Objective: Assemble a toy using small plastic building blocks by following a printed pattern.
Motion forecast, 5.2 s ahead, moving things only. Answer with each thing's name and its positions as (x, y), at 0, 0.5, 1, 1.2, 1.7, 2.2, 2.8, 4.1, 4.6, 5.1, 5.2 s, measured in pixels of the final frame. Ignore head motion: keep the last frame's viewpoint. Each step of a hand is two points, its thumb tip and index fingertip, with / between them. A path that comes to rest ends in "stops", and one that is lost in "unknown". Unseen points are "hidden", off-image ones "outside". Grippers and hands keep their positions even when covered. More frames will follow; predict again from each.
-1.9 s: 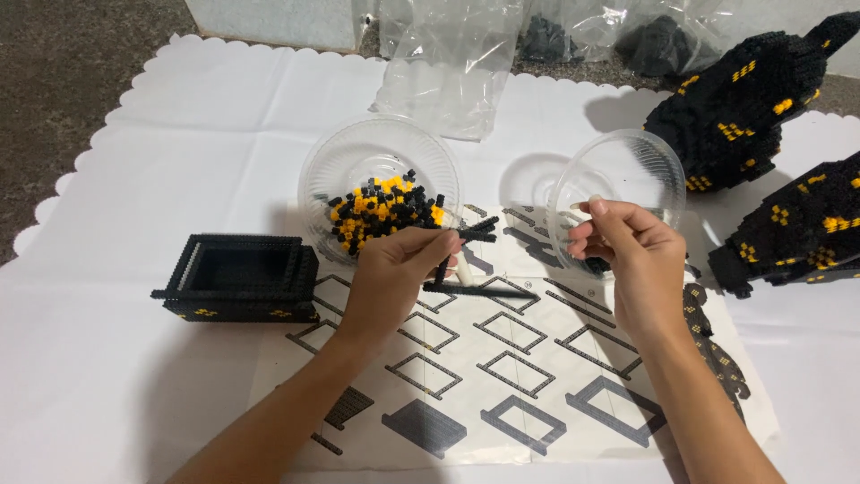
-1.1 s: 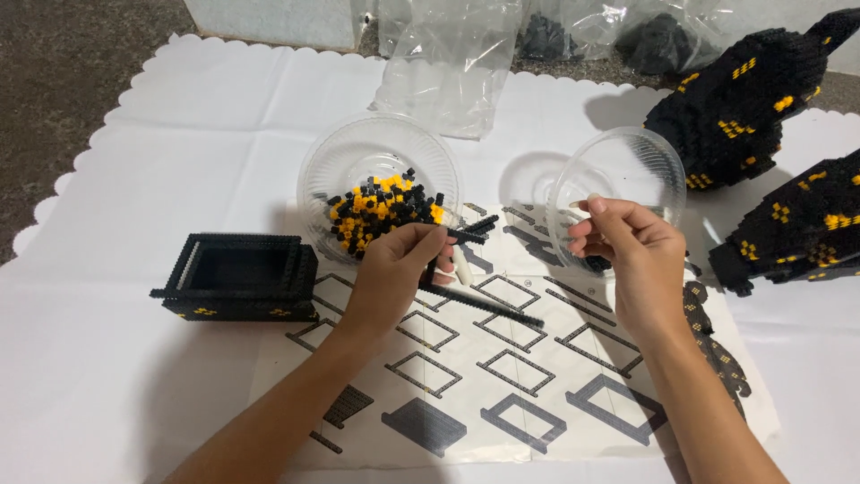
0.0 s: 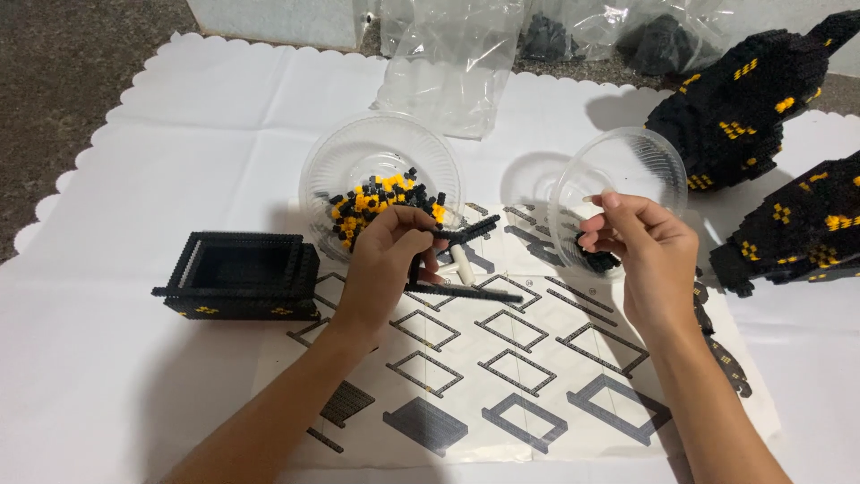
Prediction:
black U-shaped brick frame: (450, 290) (453, 293) (458, 296) (458, 295) (449, 289) (451, 289) (451, 290) (445, 277) (441, 268) (444, 274) (444, 276)
left hand: (429, 235)/(433, 227) (437, 237)/(448, 229) (439, 239)/(450, 232) (437, 238)/(451, 231) (446, 248)/(446, 231) (447, 257)/(438, 224) (453, 249)/(440, 223) (441, 239)/(440, 222) (434, 224)/(431, 212) (440, 227)/(435, 215) (440, 227)/(436, 217)
right hand: (610, 194)/(596, 202) (603, 196)/(592, 202) (602, 197)/(591, 203) (603, 195)/(592, 202) (601, 196)/(592, 204) (601, 195)/(592, 203) (602, 196)/(592, 204) (563, 242)/(565, 220) (563, 242)/(565, 224) (569, 245)/(566, 230) (574, 246)/(567, 229)

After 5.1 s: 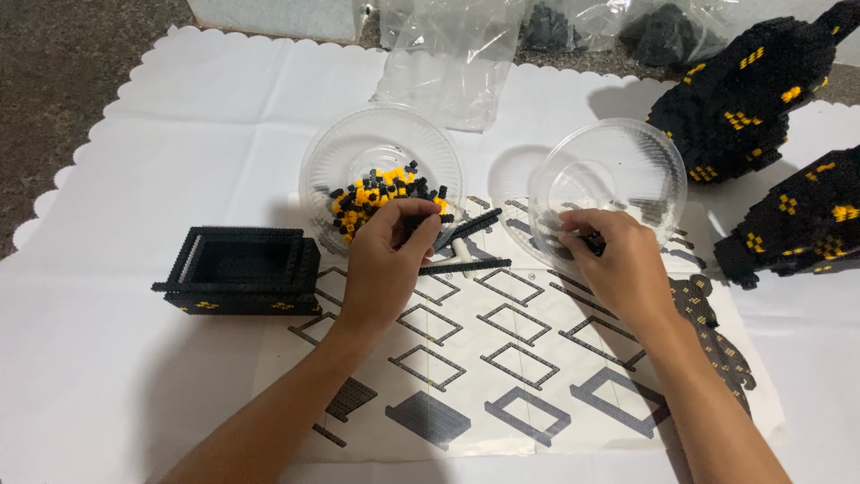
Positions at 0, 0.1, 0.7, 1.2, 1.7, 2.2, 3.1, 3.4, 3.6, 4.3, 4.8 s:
black U-shaped brick frame: (443, 269) (444, 270) (457, 300) (466, 307) (488, 320) (488, 323) (486, 323) (484, 323) (482, 325) (483, 329) (475, 343)
clear plastic bowl of black bricks: (607, 190) (613, 190) stops
small black brick: hidden hidden (578, 225) (585, 207) (516, 252) (514, 262) (513, 262) (510, 263) (509, 264) (511, 268) (507, 292)
left hand: (439, 221)/(434, 210) (439, 221)/(435, 211) (462, 244)/(460, 241) (468, 258)/(478, 249) (484, 262)/(496, 254) (485, 267)/(494, 255) (485, 266)/(493, 256) (485, 265)/(489, 250) (485, 268)/(488, 251) (490, 273)/(488, 255) (488, 284)/(491, 266)
right hand: (569, 239)/(566, 223) (575, 239)/(567, 223) (589, 238)/(585, 219) (594, 213)/(586, 199) (535, 253)/(520, 234) (533, 262)/(521, 237) (530, 262)/(520, 237) (528, 271)/(519, 237) (529, 271)/(520, 238) (531, 274)/(522, 244) (523, 298)/(505, 281)

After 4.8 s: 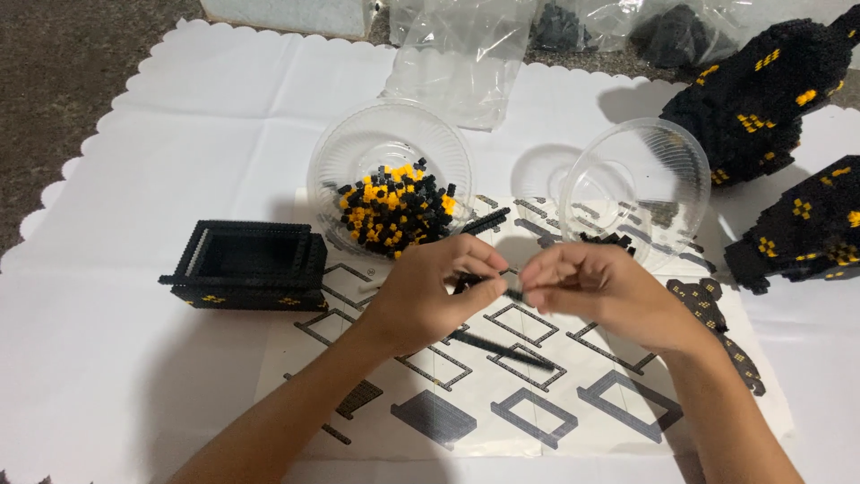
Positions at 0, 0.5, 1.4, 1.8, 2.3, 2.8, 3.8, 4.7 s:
black U-shaped brick frame: (484, 344) (479, 360) (490, 365) (490, 364) (492, 358) (493, 355) (497, 353) (488, 336)
small white toy hammer: hidden (472, 264) (509, 267) (496, 250) (480, 284) (478, 295) (476, 344) (511, 300)
small black brick: (516, 293) (511, 309) (508, 306) (510, 306) (514, 303) (514, 301) (512, 297) (504, 279)
left hand: (498, 285)/(501, 267) (440, 271)/(447, 269) (492, 271)/(497, 293) (476, 258)/(489, 269) (461, 284)/(467, 303) (461, 296)/(477, 290) (469, 342)/(478, 339) (494, 303)/(508, 302)
right hand: (532, 300)/(514, 283) (516, 320)/(506, 303) (513, 311)/(514, 299) (513, 305)/(519, 298) (522, 306)/(526, 296) (520, 303)/(522, 293) (521, 300)/(522, 293) (541, 341)/(549, 329)

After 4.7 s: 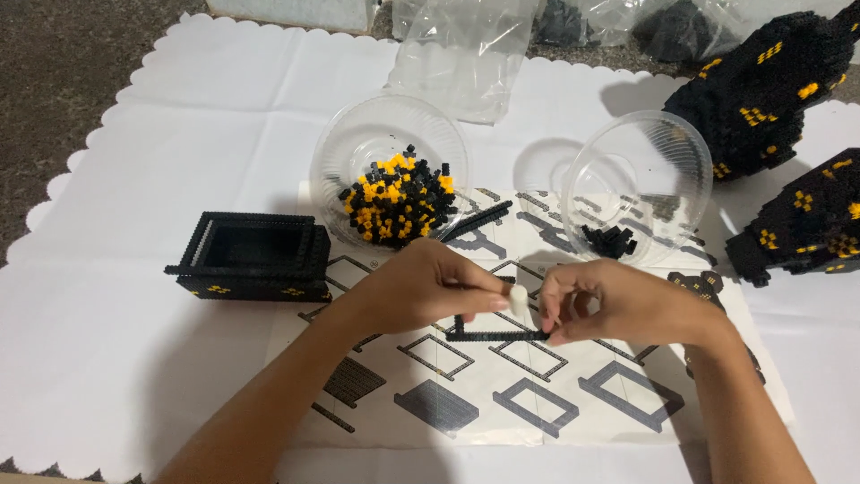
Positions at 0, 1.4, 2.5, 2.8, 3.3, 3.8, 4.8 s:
black U-shaped brick frame: (493, 336) (498, 337) (503, 331) (500, 325) (496, 318) stops
small white toy hammer: (517, 301) (536, 305) hidden hidden hidden hidden hidden
small black brick: (509, 280) hidden (536, 283) (531, 273) (526, 265) stops
left hand: (501, 304)/(514, 303) (499, 296)/(512, 288) (493, 285)/(506, 272) (486, 271)/(498, 261) (482, 269)/(499, 259) (481, 270)/(500, 260) (472, 270)/(504, 253)
right hand: (546, 342)/(554, 329) (551, 348)/(548, 332) (534, 308)/(517, 289) (543, 284)/(523, 279) (580, 231)/(562, 221) (605, 196)/(598, 190) (601, 200)/(592, 191)

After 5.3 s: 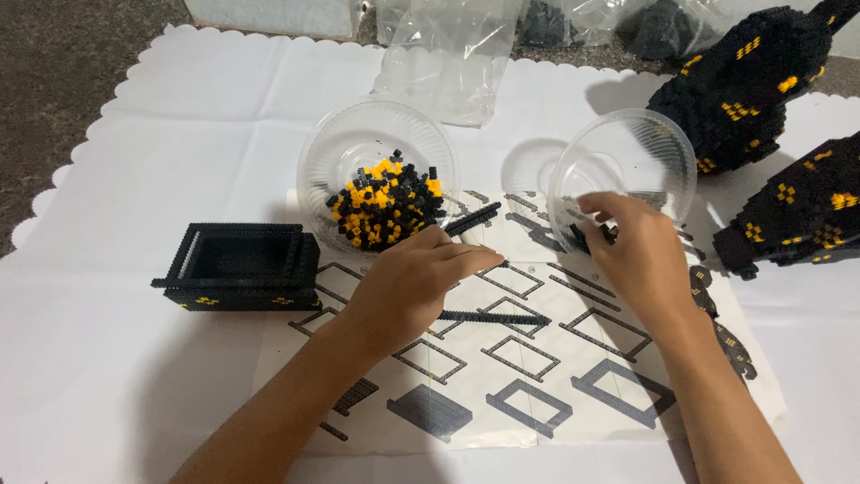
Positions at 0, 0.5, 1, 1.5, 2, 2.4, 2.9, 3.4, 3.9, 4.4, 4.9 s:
clear plastic bowl of black bricks: (622, 181) (619, 186) (606, 192) (615, 186) stops
small black brick: hidden hidden hidden hidden (586, 208) (540, 232) (520, 262) (515, 268) stops
left hand: (449, 277)/(495, 261) (447, 278)/(497, 263) (448, 279)/(496, 263) (453, 274)/(494, 259) (480, 286)/(494, 259) (489, 278)/(497, 261) (486, 273)/(498, 261) stops
right hand: (594, 225)/(584, 201) (594, 236)/(581, 215) (583, 242)/(578, 222) (586, 219)/(582, 201) (582, 216)/(592, 192) (547, 248)/(554, 219) (517, 281)/(511, 243) (518, 286)/(509, 245) stops

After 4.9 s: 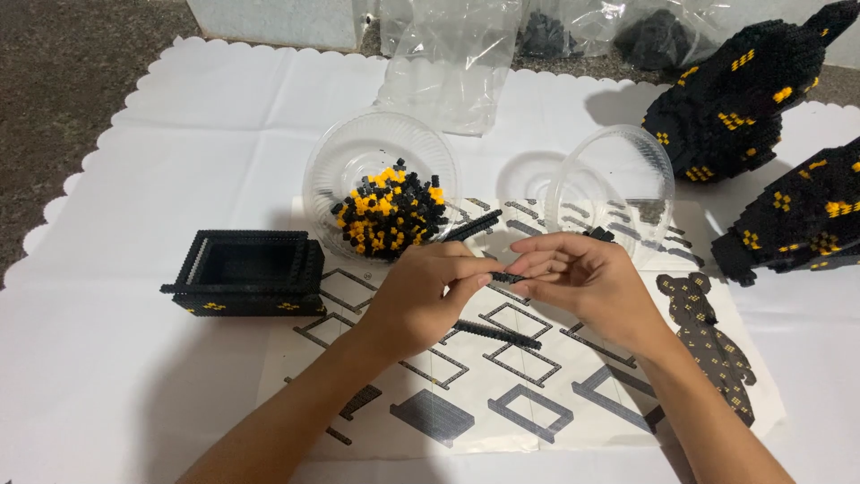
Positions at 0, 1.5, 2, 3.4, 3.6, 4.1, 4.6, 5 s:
black U-shaped brick frame: (477, 329) (467, 353) stops
small black brick: (513, 278) (493, 301) stops
left hand: (489, 272)/(506, 259) (482, 293)/(482, 291) (482, 296)/(479, 299) (486, 293)/(478, 296) (486, 291)/(479, 294) (483, 294)/(474, 302) (481, 295)/(467, 309) (475, 273)/(471, 276)
right hand: (519, 296)/(511, 251) (510, 307)/(497, 288) stops

